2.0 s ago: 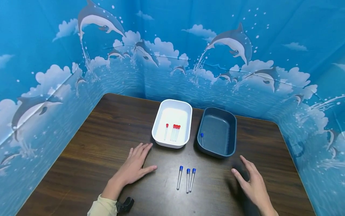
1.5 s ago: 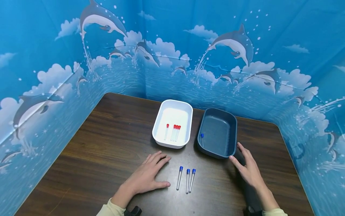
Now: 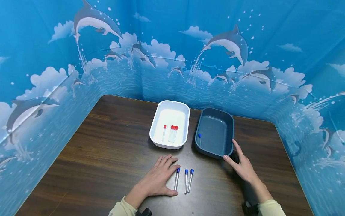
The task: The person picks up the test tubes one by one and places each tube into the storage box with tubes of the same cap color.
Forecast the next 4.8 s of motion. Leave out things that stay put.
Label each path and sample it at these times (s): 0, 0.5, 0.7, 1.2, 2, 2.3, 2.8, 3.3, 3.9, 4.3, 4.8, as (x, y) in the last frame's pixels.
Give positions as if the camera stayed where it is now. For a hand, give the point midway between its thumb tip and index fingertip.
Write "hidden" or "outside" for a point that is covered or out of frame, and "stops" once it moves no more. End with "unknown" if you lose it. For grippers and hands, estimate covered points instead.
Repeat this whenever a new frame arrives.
blue-capped test tube: (177, 179) (176, 175) (176, 173) (181, 165) (201, 139) (209, 135) (213, 138) (213, 141) stops
left hand: (176, 180) (174, 175) (174, 174) (179, 166) (199, 140) (206, 136) (211, 139) (211, 143) stops

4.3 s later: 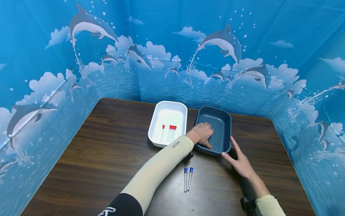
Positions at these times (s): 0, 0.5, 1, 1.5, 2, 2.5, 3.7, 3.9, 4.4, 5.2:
blue-capped test tube: (185, 179) (185, 179) (185, 179) (185, 179) (185, 179) (185, 179) (185, 179) (185, 180) (185, 176) (198, 159)
left hand: (208, 141) (208, 141) (212, 136) (205, 135) (194, 147) (184, 165) (184, 179) (184, 179) (183, 176) (195, 160)

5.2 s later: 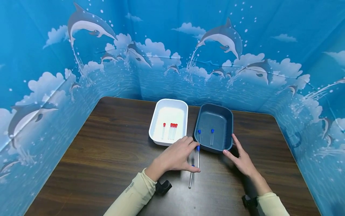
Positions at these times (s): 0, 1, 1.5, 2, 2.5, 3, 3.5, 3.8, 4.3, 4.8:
blue-capped test tube: (198, 157) (207, 134) (210, 133) (210, 135) stops
left hand: (196, 158) (205, 135) (208, 134) (209, 136) stops

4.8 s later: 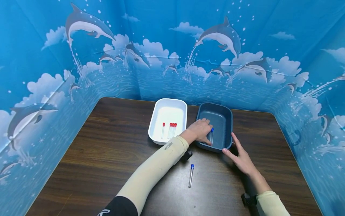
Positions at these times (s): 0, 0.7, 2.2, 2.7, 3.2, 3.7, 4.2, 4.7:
blue-capped test tube: (191, 176) (191, 176) (191, 176) (191, 176) (191, 175) (191, 174) (193, 173) (197, 159)
left hand: (208, 136) (217, 137) (191, 173) (189, 175) (189, 176) (189, 175) (191, 174) (195, 160)

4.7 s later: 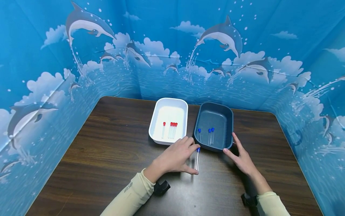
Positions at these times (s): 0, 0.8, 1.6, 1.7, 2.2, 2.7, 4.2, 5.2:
blue-capped test tube: (197, 159) (206, 135) (210, 134) (209, 135) stops
left hand: (195, 160) (204, 136) (209, 135) (208, 135) (206, 137) (205, 138) (206, 138) (205, 131)

